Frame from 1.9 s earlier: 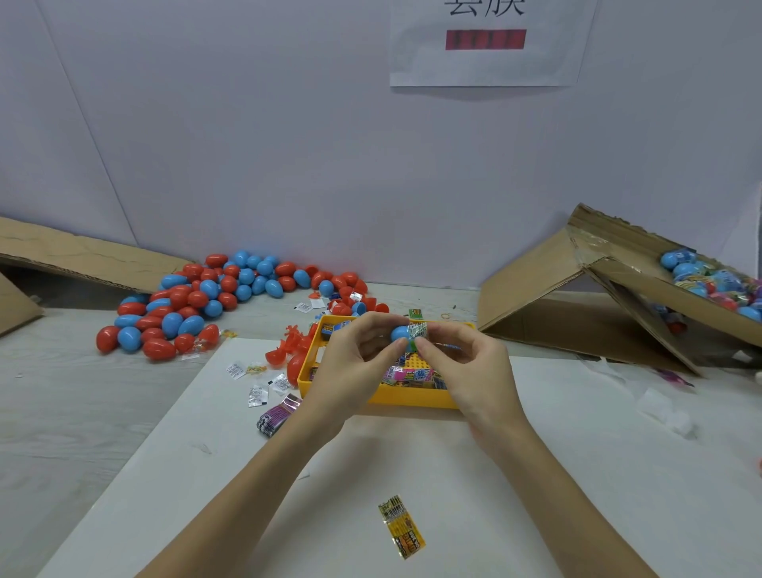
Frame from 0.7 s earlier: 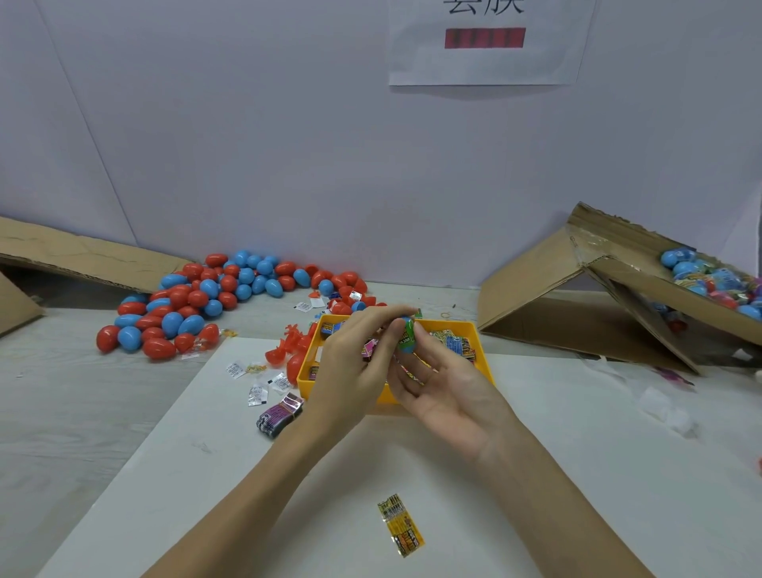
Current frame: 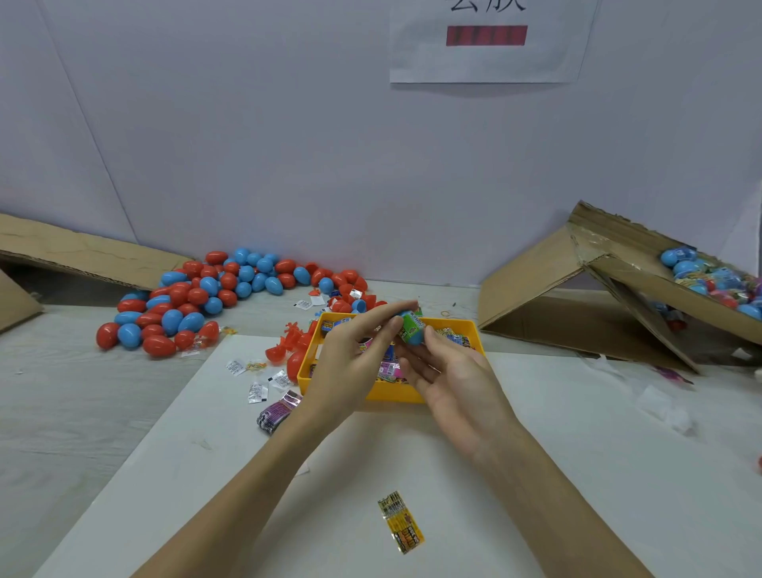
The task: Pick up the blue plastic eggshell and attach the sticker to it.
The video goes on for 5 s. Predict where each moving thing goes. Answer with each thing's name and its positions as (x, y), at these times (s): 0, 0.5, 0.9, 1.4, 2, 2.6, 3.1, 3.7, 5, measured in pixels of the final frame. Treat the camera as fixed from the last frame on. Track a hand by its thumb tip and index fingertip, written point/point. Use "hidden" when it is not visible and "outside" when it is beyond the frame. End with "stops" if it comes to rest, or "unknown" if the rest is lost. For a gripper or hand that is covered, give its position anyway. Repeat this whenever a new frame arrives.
left hand: (394, 321)/(411, 300) (411, 326)/(418, 302) (415, 330)/(416, 300) (417, 336)/(410, 305) (401, 352)/(414, 310) (369, 331)/(373, 322) (236, 295)/(223, 286) (249, 324)/(253, 298) (341, 294)/(349, 286)
right hand: (421, 328)/(401, 329) (425, 305)/(388, 322) (433, 300)/(389, 326) (429, 306)/(389, 327) (405, 341)/(411, 340) (468, 307)/(451, 312) (447, 324)/(428, 331) (447, 325)/(428, 333) (294, 461)/(308, 454)

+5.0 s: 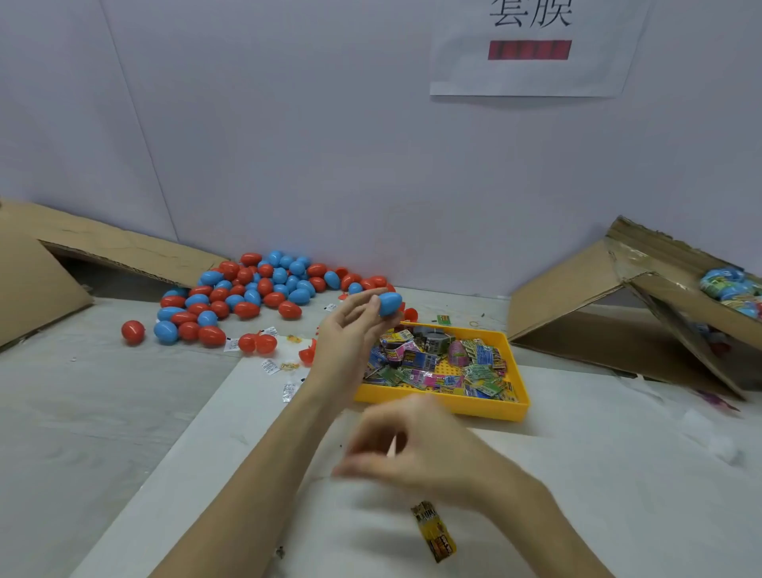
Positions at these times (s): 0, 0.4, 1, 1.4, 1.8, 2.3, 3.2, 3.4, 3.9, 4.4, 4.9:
blue plastic egg: (388, 304) (368, 290) (367, 291) (387, 306) (408, 322) (435, 339) (401, 322) (400, 325) (398, 339) (401, 348) (393, 346)
left hand: (377, 300)/(385, 293) (356, 289)/(359, 280) (355, 289)/(358, 281) (376, 298)/(381, 292) (400, 311)/(407, 304) (437, 344)/(442, 318) (405, 318)/(401, 310) (407, 323)/(402, 311) (432, 343)/(426, 335) (438, 350)/(433, 348) (418, 345)/(418, 343)
right hand: (334, 461)/(346, 456) (286, 527)/(281, 523) (326, 456)/(322, 450) (403, 392)/(398, 392) (431, 350)/(436, 320) (459, 331)/(447, 336) (435, 363)/(428, 364) (439, 358)/(441, 356) (441, 354)/(441, 347) (447, 350)/(442, 342) (449, 355)/(442, 350)

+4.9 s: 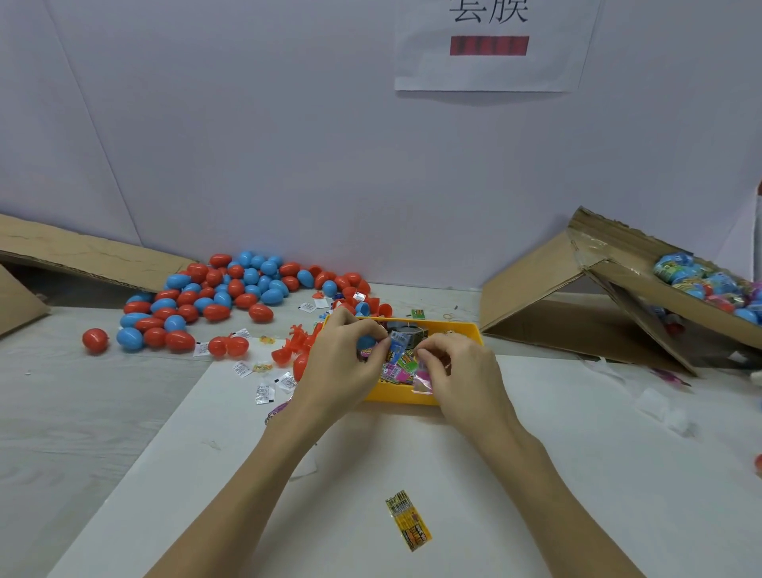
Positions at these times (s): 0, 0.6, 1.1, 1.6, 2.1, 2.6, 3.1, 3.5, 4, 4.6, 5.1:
blue plastic egg: (366, 342) (379, 335) (395, 334) (401, 335) (400, 332) (402, 333) (406, 322) (408, 321) (402, 330) (405, 339) (411, 342)
blue printed sticker sleeve: (418, 354) (430, 332) (416, 335) (416, 333) (413, 327) (415, 332) (416, 331) (414, 331) (403, 335) (404, 332) (403, 341)
left hand: (390, 340)/(390, 338) (391, 332)/(405, 305) (401, 342)/(401, 316) (402, 343)/(399, 311) (402, 336)/(401, 316) (403, 341)/(404, 316) (412, 337)/(409, 296) (396, 328)/(410, 296) (392, 320)/(405, 301) (395, 321)/(407, 310) (408, 356)/(418, 324)
right hand: (420, 348)/(414, 343) (435, 332)/(433, 329) (424, 332)/(420, 342) (417, 339)/(415, 329) (418, 334)/(420, 320) (418, 335)/(419, 325) (423, 325)/(409, 323) (415, 325)/(398, 330) (406, 326)/(385, 331) (408, 325)/(386, 328) (397, 338)/(404, 334)

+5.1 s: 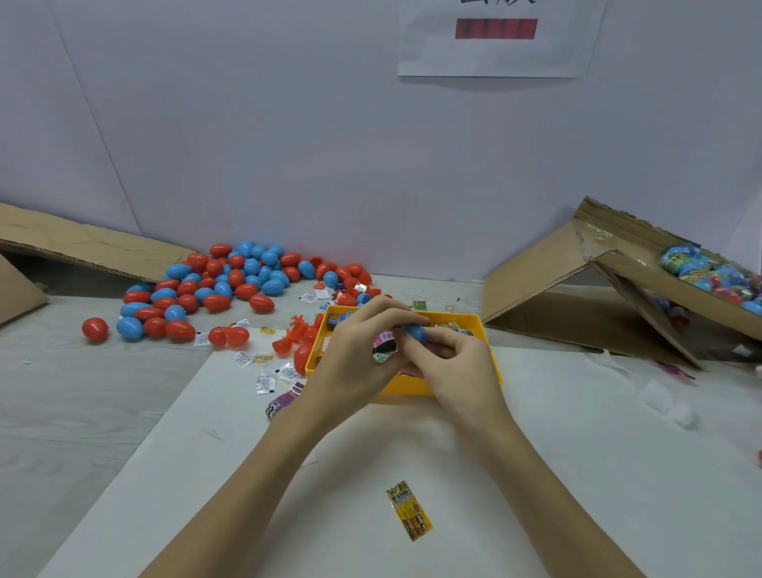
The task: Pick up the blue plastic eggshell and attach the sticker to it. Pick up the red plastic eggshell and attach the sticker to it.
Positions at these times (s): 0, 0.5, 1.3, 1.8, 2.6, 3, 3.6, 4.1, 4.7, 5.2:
blue plastic egg: (413, 333) (420, 333) (412, 335) (501, 312) (673, 267) stops
red plastic egg: hidden hidden hidden hidden hidden (316, 299) (391, 334) (399, 323) (373, 308) (364, 308)
left hand: (409, 346)/(420, 314) (411, 350)/(415, 319) (411, 356)/(412, 328) (411, 335)/(404, 325) (293, 291)/(283, 280) (333, 299)/(321, 285) (380, 314)/(396, 315) (406, 334)/(403, 305) (380, 316)/(369, 292) (373, 313)/(357, 289)
right hand: (399, 328)/(405, 324) (402, 330)/(421, 322) (403, 336)/(408, 325) (568, 251)/(552, 246) (447, 314)/(430, 307) (443, 314)/(426, 309) (402, 335)/(395, 312) (412, 322)/(407, 309) (423, 331)/(409, 326) (403, 338)/(397, 350)

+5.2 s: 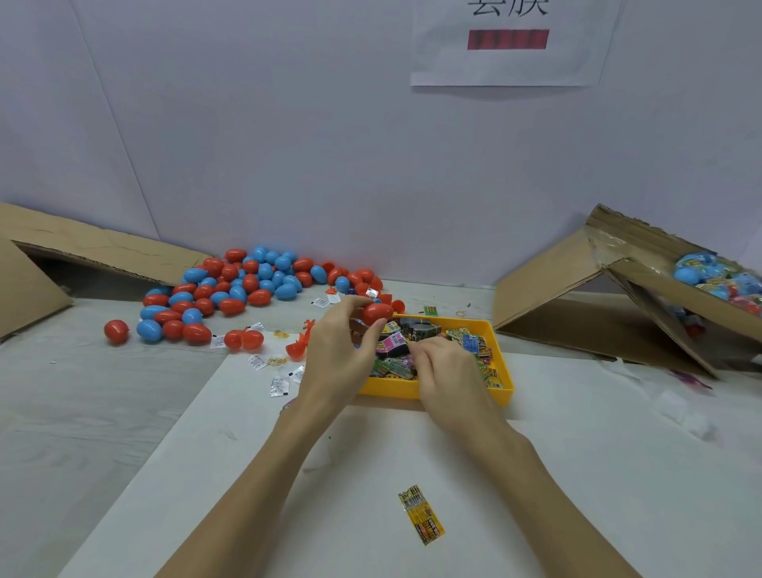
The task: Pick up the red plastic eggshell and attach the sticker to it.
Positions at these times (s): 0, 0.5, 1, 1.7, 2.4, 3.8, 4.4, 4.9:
red plastic egg: (376, 313) (386, 318) (401, 332) (402, 333) (407, 338) (419, 335) (422, 340) (413, 329)
pink printed sticker sleeve: hidden (428, 348) (435, 342) (424, 339) (426, 336) (446, 344) (446, 350) (438, 337)
left hand: (385, 319)/(370, 294) (394, 324)/(381, 302) (406, 338)/(414, 306) (419, 346)/(421, 323) (431, 340)/(428, 325) (419, 328)/(420, 316) (425, 335)/(425, 321) (414, 326)/(410, 307)
right hand: (415, 344)/(409, 355) (439, 340)/(428, 330) (443, 335)/(443, 324) (438, 328)/(433, 324) (439, 320)/(440, 320) (448, 321)/(448, 306) (453, 322)/(451, 308) (431, 339)/(440, 328)

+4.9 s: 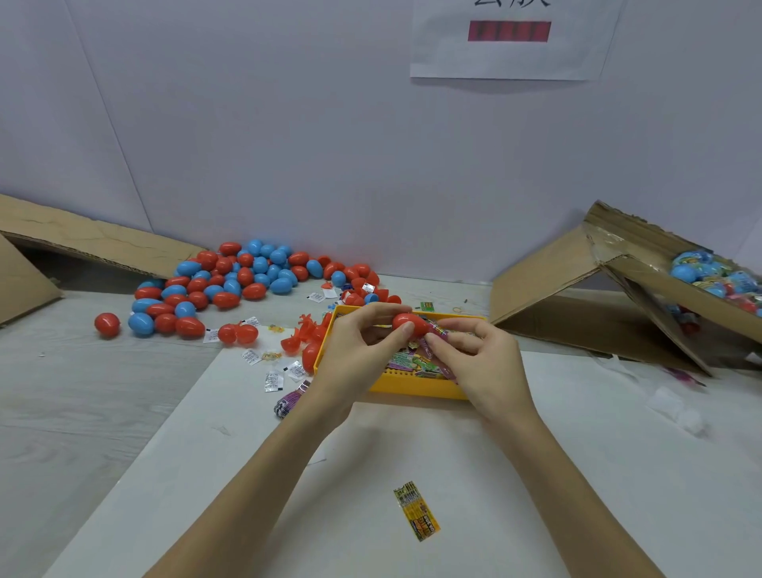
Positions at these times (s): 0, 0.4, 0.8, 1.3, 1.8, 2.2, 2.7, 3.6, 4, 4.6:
red plastic egg: (410, 324) (408, 322) (413, 326) (413, 322) (405, 318) (390, 328) (394, 331) (408, 319) stops
pink printed sticker sleeve: (435, 333) (432, 336) (431, 334) (429, 315) (430, 320) (422, 328) (432, 315) (434, 329) (426, 325) (426, 313)
left hand: (411, 321)/(407, 302) (411, 319)/(409, 300) (420, 329)/(420, 306) (420, 329)/(419, 304) (409, 317)/(414, 295) (417, 325)/(415, 321) (417, 323)/(417, 322) (407, 318)/(408, 295) (411, 322)/(414, 299) (414, 326)/(419, 297)
right hand: (428, 334)/(437, 324) (438, 323)/(436, 326) (434, 326)/(434, 324) (430, 325)/(437, 310) (435, 323)/(440, 314) (422, 334)/(424, 327) (435, 320)/(433, 316) (444, 320)/(438, 319) (438, 320)/(432, 320) (429, 323)/(430, 307)

